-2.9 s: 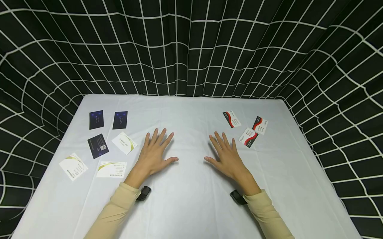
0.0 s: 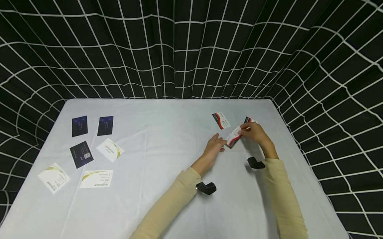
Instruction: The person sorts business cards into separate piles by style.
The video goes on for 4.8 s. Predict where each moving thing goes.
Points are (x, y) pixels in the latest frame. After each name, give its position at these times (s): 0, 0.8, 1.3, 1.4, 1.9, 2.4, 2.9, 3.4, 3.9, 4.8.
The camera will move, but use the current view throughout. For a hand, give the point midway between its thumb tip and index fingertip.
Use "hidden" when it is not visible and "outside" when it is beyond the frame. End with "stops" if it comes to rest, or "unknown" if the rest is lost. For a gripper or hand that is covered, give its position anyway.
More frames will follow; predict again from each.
red, black and white business card: (233, 137) (195, 133) (163, 138) (159, 139) (150, 141) stops
left hand: (227, 137) (195, 130) (161, 133) (156, 134) (147, 137) (148, 138) (148, 138) (151, 132) (188, 126) (215, 117)
right hand: (243, 131) (209, 134) (178, 139) (174, 140) (166, 142) (167, 143) (167, 143) (176, 136) (223, 122) (228, 124)

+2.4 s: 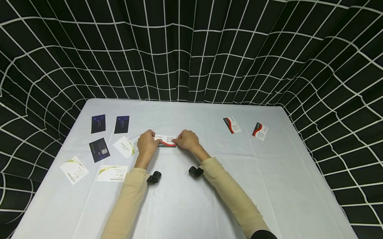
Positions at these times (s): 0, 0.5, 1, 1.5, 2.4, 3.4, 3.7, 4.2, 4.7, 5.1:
red, black and white business card: (232, 125) (232, 125) (232, 125) (232, 125) (230, 123) (211, 128) (192, 130) (166, 138) (164, 141) (165, 142)
left hand: (162, 138) (162, 138) (165, 132) (201, 128) (227, 121) (209, 124) (190, 126) (165, 134) (162, 139) (162, 139)
right hand: (179, 143) (179, 144) (189, 137) (234, 126) (239, 128) (220, 127) (201, 130) (176, 136) (173, 139) (174, 140)

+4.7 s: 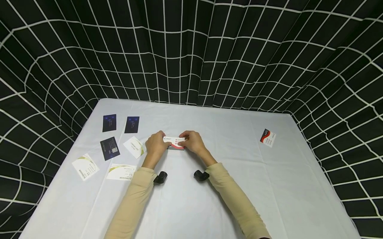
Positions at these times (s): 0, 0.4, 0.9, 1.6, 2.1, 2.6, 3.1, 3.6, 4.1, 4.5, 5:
red, black and white business card: (268, 137) (268, 137) (268, 137) (268, 137) (267, 136) (267, 136) (267, 139) (250, 137) (233, 139) (212, 138) (187, 139)
left hand: (172, 141) (171, 141) (171, 138) (214, 132) (238, 134) (250, 139) (250, 140) (245, 138) (231, 135) (213, 134) (190, 135)
right hand: (182, 141) (183, 142) (185, 142) (235, 133) (270, 135) (272, 136) (273, 136) (260, 134) (244, 138) (223, 136) (198, 137)

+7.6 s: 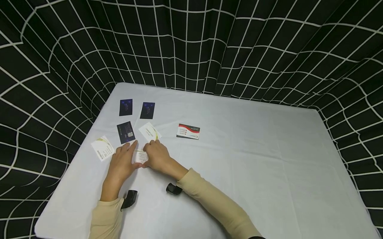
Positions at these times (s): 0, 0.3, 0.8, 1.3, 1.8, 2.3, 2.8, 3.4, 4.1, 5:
white and gold business card: (139, 157) (138, 156) (138, 155) (139, 155) (152, 155) (178, 150) (213, 141) (222, 136) (223, 138) (217, 137)
left hand: (142, 154) (143, 155) (140, 154) (139, 150) (149, 147) (174, 145) (210, 135) (218, 130) (216, 133) (200, 122)
right hand: (147, 159) (146, 162) (146, 159) (148, 152) (163, 150) (188, 145) (222, 137) (230, 131) (230, 134) (220, 135)

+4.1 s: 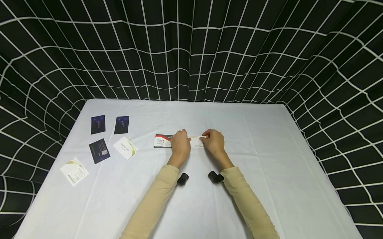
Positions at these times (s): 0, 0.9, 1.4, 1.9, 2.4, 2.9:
left hand: (192, 138) (174, 130) (134, 136) (131, 141) (128, 141) (127, 138)
right hand: (205, 137) (196, 139) (158, 143) (142, 144) (141, 145) (134, 150)

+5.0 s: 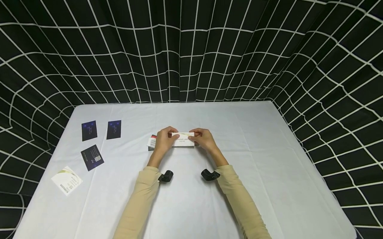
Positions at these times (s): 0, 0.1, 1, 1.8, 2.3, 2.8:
white and gold business card: (183, 139) (183, 139) (191, 140) stops
left hand: (182, 134) (181, 134) (189, 136) (174, 134) (162, 135) (155, 136)
right hand: (193, 134) (192, 135) (201, 137) (177, 141) (168, 141) (156, 140)

